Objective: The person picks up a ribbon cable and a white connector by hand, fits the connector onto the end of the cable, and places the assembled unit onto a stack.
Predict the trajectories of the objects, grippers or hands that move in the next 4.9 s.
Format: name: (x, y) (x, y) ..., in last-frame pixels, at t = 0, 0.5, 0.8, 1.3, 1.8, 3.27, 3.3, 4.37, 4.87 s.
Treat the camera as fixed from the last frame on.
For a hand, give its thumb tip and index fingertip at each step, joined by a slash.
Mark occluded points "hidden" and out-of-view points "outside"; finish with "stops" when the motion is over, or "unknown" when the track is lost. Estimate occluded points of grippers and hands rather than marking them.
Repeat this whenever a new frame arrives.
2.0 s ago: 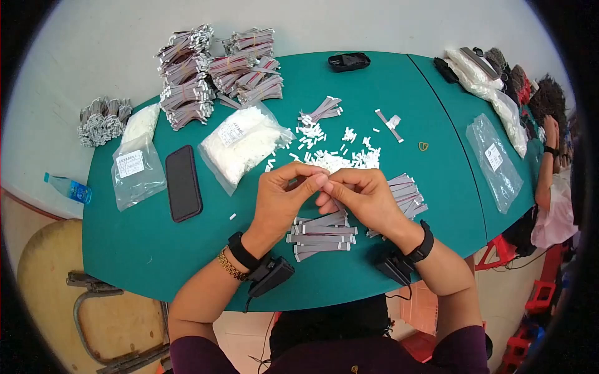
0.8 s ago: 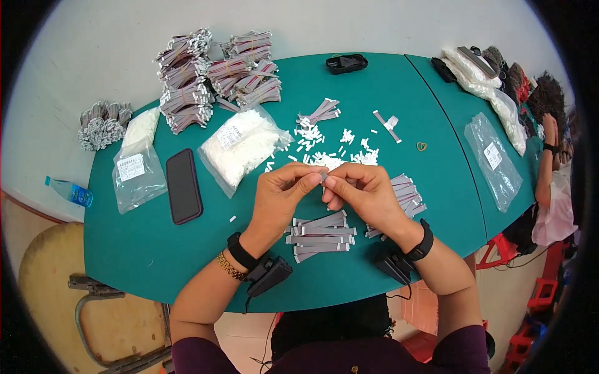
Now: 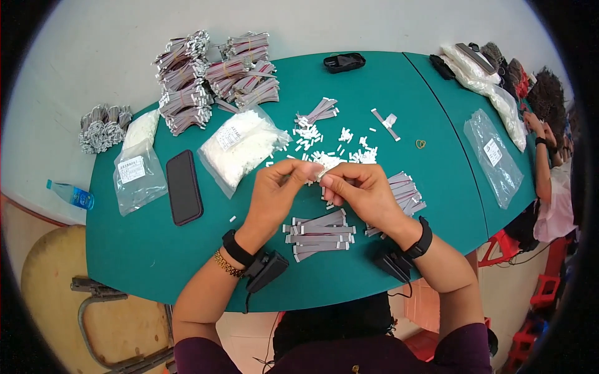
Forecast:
small white connector: hidden (297, 178) (310, 177) (314, 177) (317, 181) (319, 183) (319, 183) hidden hidden
left hand: (311, 172)/(316, 174) (290, 180)/(292, 174) (305, 182)/(303, 178) (309, 176)/(316, 174) (312, 179)/(319, 174) stops

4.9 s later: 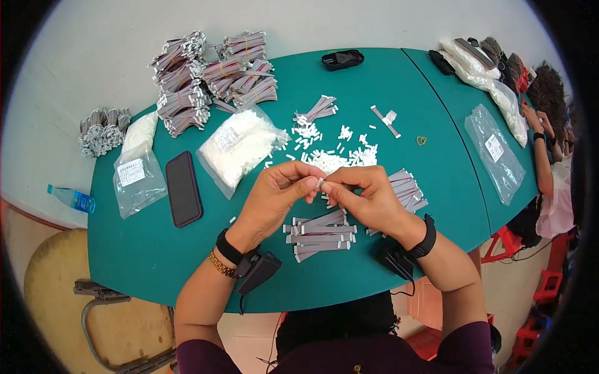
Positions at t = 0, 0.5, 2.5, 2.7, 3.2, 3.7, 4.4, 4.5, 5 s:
right hand: (327, 190)/(326, 194) (326, 189)/(326, 194) (328, 186)/(331, 199) (327, 187)/(331, 200) (325, 187)/(328, 199) (328, 187)/(328, 198) (323, 191)/(325, 205) stops

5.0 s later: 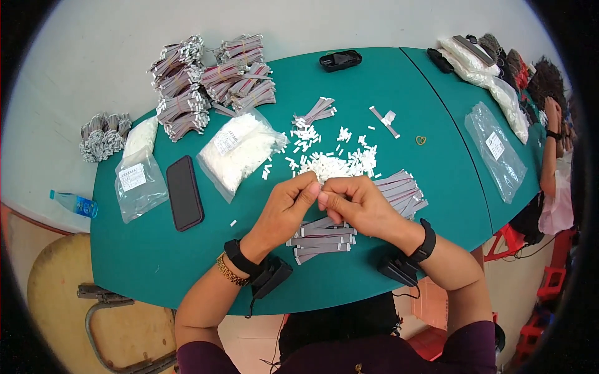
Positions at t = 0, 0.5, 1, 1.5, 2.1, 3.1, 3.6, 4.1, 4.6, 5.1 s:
grey ribbon cable: (322, 191) (319, 183) (321, 176) (342, 170) (330, 192) (331, 195) (331, 195) stops
small white connector: hidden hidden hidden (336, 201) (343, 215) (344, 214) (346, 214) hidden hidden hidden
left hand: (319, 182)/(309, 200) (313, 173)/(311, 193) (310, 174)/(307, 184) (333, 194)/(330, 192) (314, 180)/(314, 177) (317, 179)/(317, 176) stops
right hand: (320, 194)/(326, 210) (323, 188)/(326, 206) (334, 175)/(335, 186) (343, 158)/(341, 163) (324, 185)/(319, 192) (324, 185)/(319, 194) (324, 187)/(318, 193) (325, 184)/(322, 196) (322, 185)/(319, 196) (325, 180)/(319, 191)

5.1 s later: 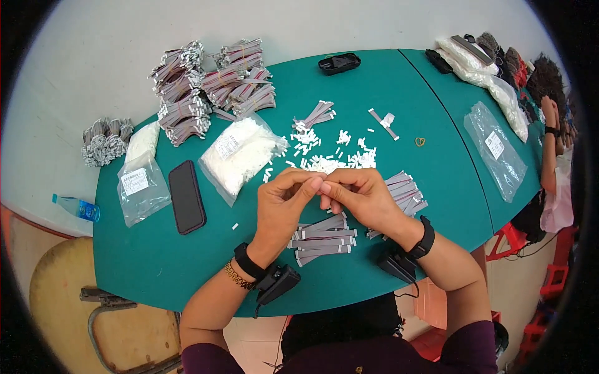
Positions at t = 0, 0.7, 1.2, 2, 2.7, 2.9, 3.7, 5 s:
left hand: (315, 182)/(322, 178) (321, 203)/(319, 194) (320, 191)/(320, 189) (308, 177)/(316, 178) (313, 180)/(321, 182) (313, 181)/(321, 181) (315, 183)/(320, 182) (317, 183)/(310, 199)

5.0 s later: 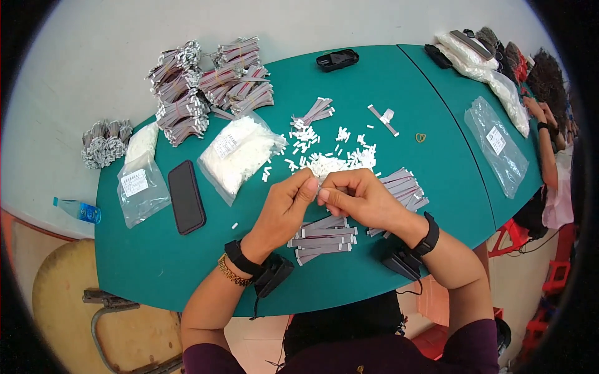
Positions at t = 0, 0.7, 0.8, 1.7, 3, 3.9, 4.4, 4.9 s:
grey ribbon cable: (320, 190) (319, 183) (314, 180) (388, 189) hidden hidden hidden hidden
small white connector: (317, 186) (310, 181) (298, 178) hidden hidden hidden hidden hidden
grey ribbon cable: hidden hidden hidden hidden (391, 185) (333, 183) (330, 194) (329, 198)
left hand: (316, 181)/(309, 197) (307, 176)/(304, 194) (296, 169)/(293, 187) (324, 202)/(320, 201) (323, 207)/(323, 201) (318, 181)/(320, 179) (317, 183)/(316, 182) (313, 180)/(314, 178)
right hand: (321, 194)/(324, 207) (324, 189)/(329, 203) (330, 182)/(333, 197) (390, 187)/(389, 183) (395, 176)/(394, 175) (335, 183)/(330, 176) (324, 191)/(320, 198) (323, 194)/(319, 202)

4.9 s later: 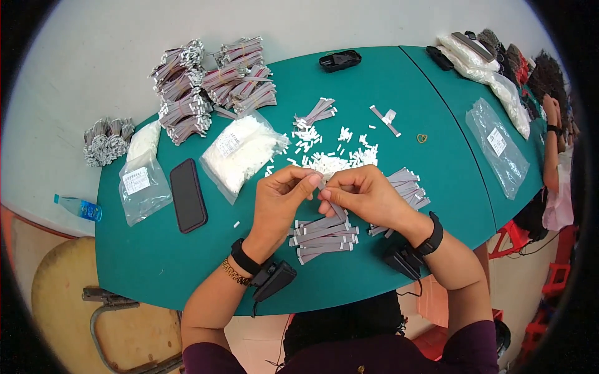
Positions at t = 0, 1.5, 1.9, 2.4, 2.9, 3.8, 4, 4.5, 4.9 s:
right hand: (325, 194)/(321, 201) (327, 181)/(319, 189) unknown

